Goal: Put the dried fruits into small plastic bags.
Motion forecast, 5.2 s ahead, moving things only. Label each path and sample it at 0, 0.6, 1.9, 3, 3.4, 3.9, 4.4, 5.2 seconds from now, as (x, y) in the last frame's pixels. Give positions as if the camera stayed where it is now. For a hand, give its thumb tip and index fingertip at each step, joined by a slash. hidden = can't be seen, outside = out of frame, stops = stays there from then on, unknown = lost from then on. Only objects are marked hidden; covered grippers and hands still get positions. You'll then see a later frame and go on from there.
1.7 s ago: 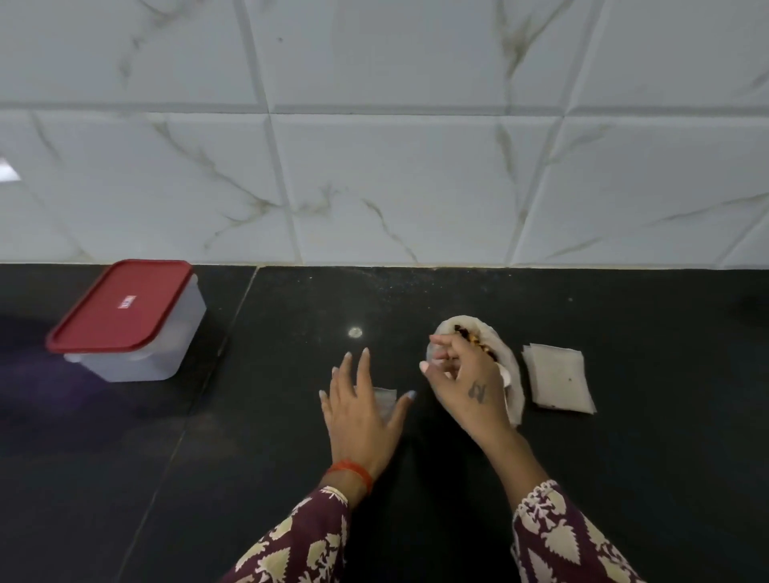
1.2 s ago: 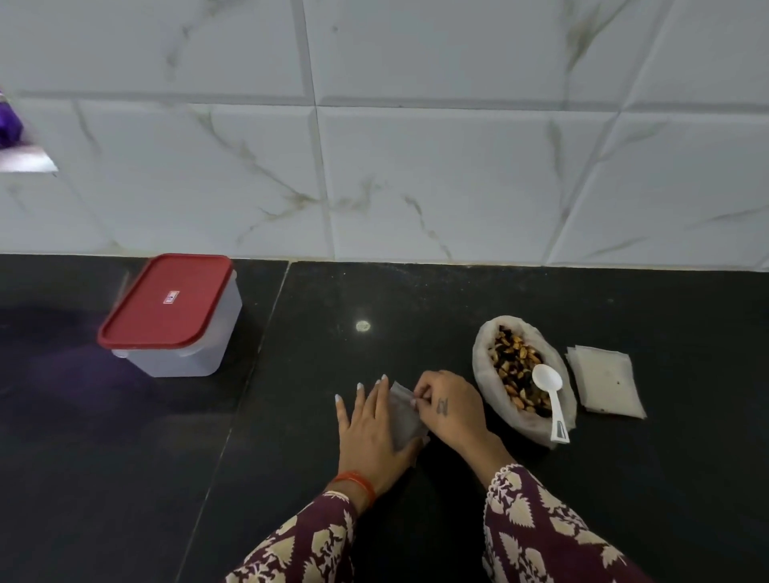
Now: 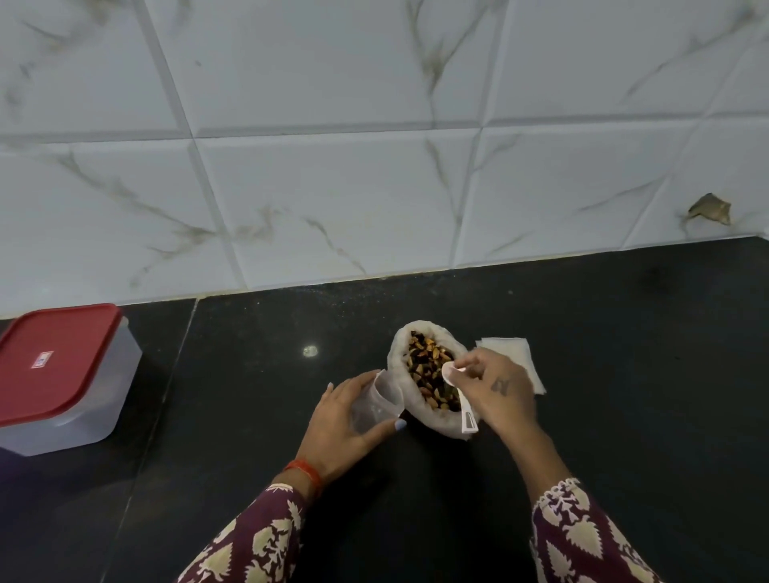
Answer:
small clear zip bag: (377, 404) (398, 396) (402, 401) (412, 401) (414, 399) (409, 382) (411, 382) (404, 390)
white plastic spoon: (460, 391) (457, 356) (455, 359) (446, 366) (452, 372) (464, 358) (431, 364) (446, 350)
left hand: (408, 425)/(387, 369) (419, 407)/(392, 361) (428, 435)/(397, 362) (433, 417)/(404, 363) (435, 414)/(405, 361) (434, 396)/(399, 349) (439, 386)/(413, 349) (426, 404)/(401, 355)
right hand: (446, 366)/(452, 363) (460, 355)/(457, 351) (463, 354)/(467, 356) (452, 361)/(460, 371) (446, 363)/(447, 375) (463, 350)/(456, 363) (441, 349)/(435, 357) (452, 352)/(443, 343)

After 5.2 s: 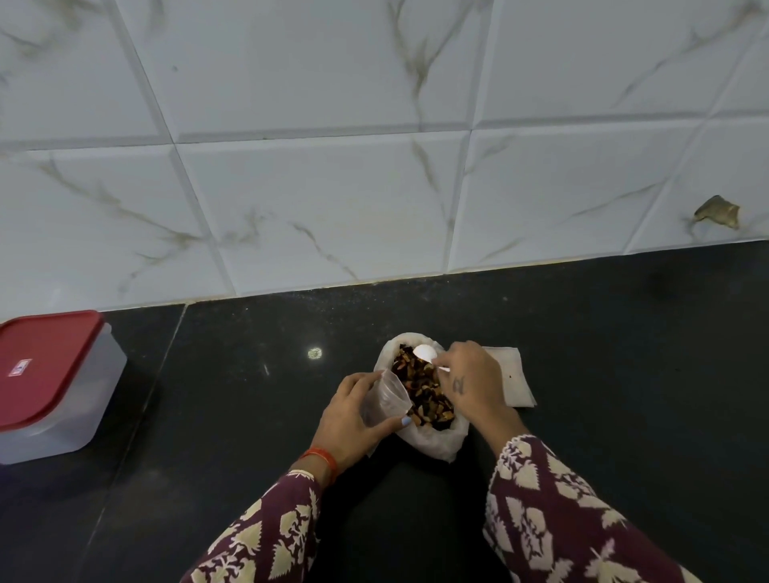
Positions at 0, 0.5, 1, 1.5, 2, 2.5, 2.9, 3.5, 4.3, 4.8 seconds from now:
white plastic spoon: (434, 359) (434, 372) (437, 376) (437, 384) (445, 386) (434, 364) (401, 387) (459, 372) (441, 387) (437, 393)
right hand: (437, 362)/(429, 353) (441, 378)/(429, 364) (444, 375)/(432, 370) (441, 385)/(436, 384) (452, 385)/(447, 383) (443, 365)/(437, 359) (421, 398)/(411, 386) (473, 376)/(462, 359) (452, 393)/(442, 377) (447, 392)/(435, 381)

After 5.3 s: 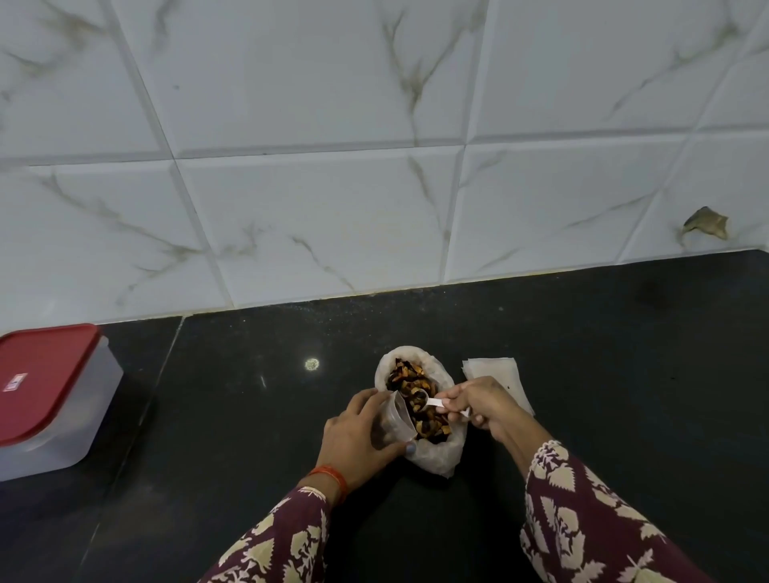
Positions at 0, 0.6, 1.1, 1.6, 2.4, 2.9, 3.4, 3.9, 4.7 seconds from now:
small clear zip bag: (396, 420) (386, 415) (385, 411) (383, 411) (392, 416) (386, 417) (386, 417) (375, 419) (374, 426)
white plastic spoon: (434, 402) (440, 397) (421, 392) (413, 382) (432, 390) (430, 396) (435, 397) stops
left hand: (412, 442)/(391, 386) (408, 434)/(386, 382) (409, 424)/(387, 380) (407, 427)/(387, 388) (419, 438)/(391, 383) (411, 435)/(387, 386) (412, 437)/(388, 384) (403, 428)/(381, 393) (400, 436)/(384, 399)
right hand: (450, 408)/(437, 400) (456, 405)/(444, 397) (434, 397)/(423, 385) (430, 394)/(419, 377) (453, 404)/(436, 395) (439, 394)/(428, 387) (450, 399)/(440, 392) (457, 402)/(449, 394) (452, 404)/(442, 392)

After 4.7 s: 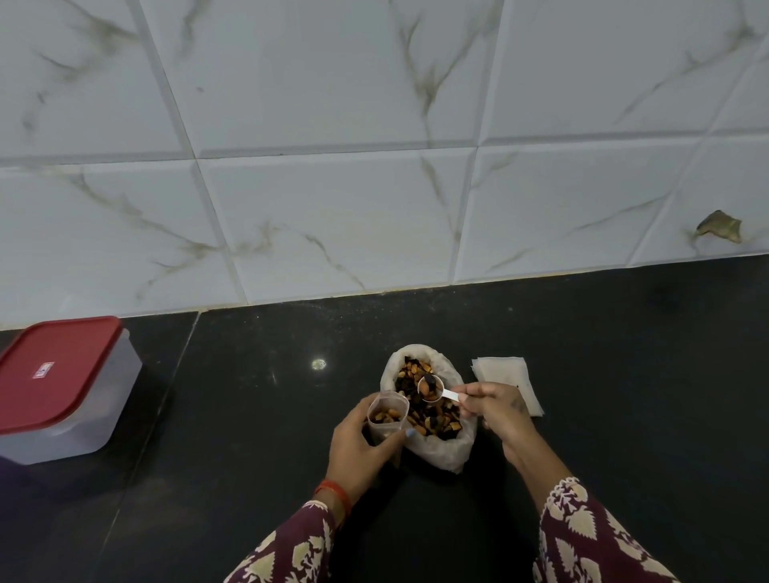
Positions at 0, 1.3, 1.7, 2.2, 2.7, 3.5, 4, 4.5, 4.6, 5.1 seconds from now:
small clear zip bag: (386, 420) (383, 414) (382, 417) (375, 427) (342, 438) (332, 432) (337, 430) stops
white plastic spoon: (447, 393) (401, 398) (440, 407) (422, 421) (393, 444) stops
left hand: (410, 430)/(396, 393) (410, 425)/(392, 390) (405, 439)/(388, 396) (366, 442)/(378, 405) (336, 419)/(341, 417) (328, 402)/(334, 405) (331, 397)/(340, 394) (325, 395)/(330, 393) (323, 394)/(327, 396) (326, 394)/(335, 386)
right hand: (462, 401)/(453, 389) (431, 401)/(419, 388) (448, 409)/(447, 397) (377, 423)/(384, 400) (360, 424)/(359, 414) (344, 402)/(343, 401) (343, 395)/(339, 398) (341, 391)/(335, 397) stops

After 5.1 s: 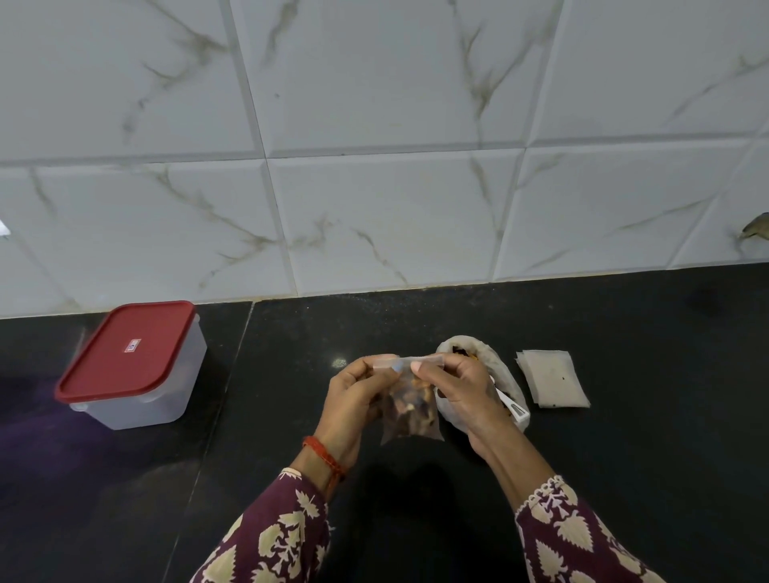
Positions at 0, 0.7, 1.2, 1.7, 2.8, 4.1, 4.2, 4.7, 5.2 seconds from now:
small clear zip bag: (410, 400) (403, 404) (401, 409) (400, 407) (400, 403) (398, 408) (396, 407) (388, 405) (383, 413)
left hand: (397, 371)/(404, 365) (392, 368)/(396, 375) (397, 375)/(402, 373) (394, 370)/(399, 374) (394, 367)/(402, 374) (383, 366)/(404, 379) (381, 366)/(394, 374) (367, 366)/(378, 381) (357, 378)/(370, 390)
right hand: (410, 364)/(406, 370) (413, 369)/(413, 371) (418, 375)/(415, 378) (418, 368)/(418, 374) (409, 366)/(410, 371) (412, 373)/(414, 381) (413, 373)/(411, 375) (415, 375)/(410, 378) (414, 380)/(405, 369)

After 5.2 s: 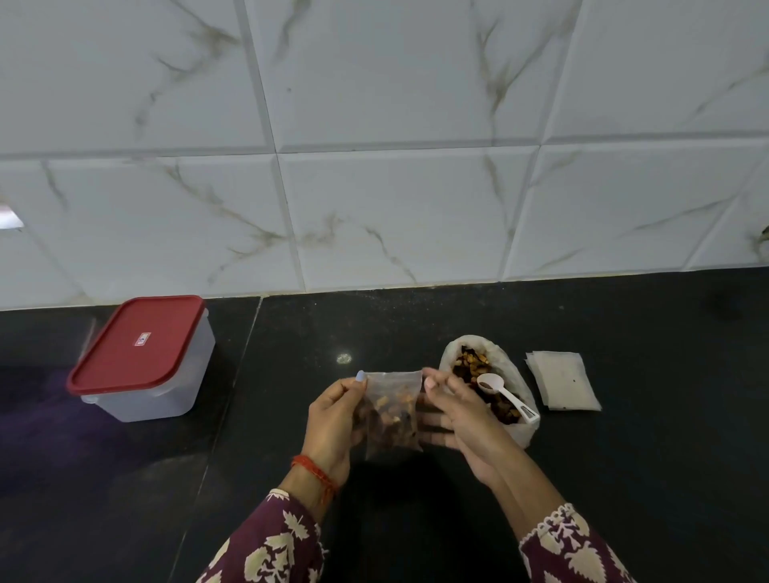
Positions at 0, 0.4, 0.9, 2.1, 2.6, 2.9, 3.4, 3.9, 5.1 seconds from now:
small clear zip bag: (392, 412) (344, 448) (275, 356) (269, 330) stops
small clear zip bag: hidden hidden hidden hidden (563, 380) (563, 380) (567, 382) (579, 351) (429, 394)
left hand: (366, 376)/(379, 389) (319, 422)/(335, 424) (259, 345)/(270, 343) (404, 352)/(393, 325) (578, 364)/(547, 319) (558, 353)/(540, 326) (536, 373)/(541, 364) (559, 328)/(565, 322) (452, 428)/(434, 349)
right hand: (424, 380)/(415, 368) (365, 419)/(359, 411) (290, 322)/(281, 338) (420, 353)/(426, 317) (577, 365)/(589, 328) (576, 361)/(578, 336) (575, 372)/(574, 354) (591, 345)/(592, 328) (435, 390)/(426, 370)

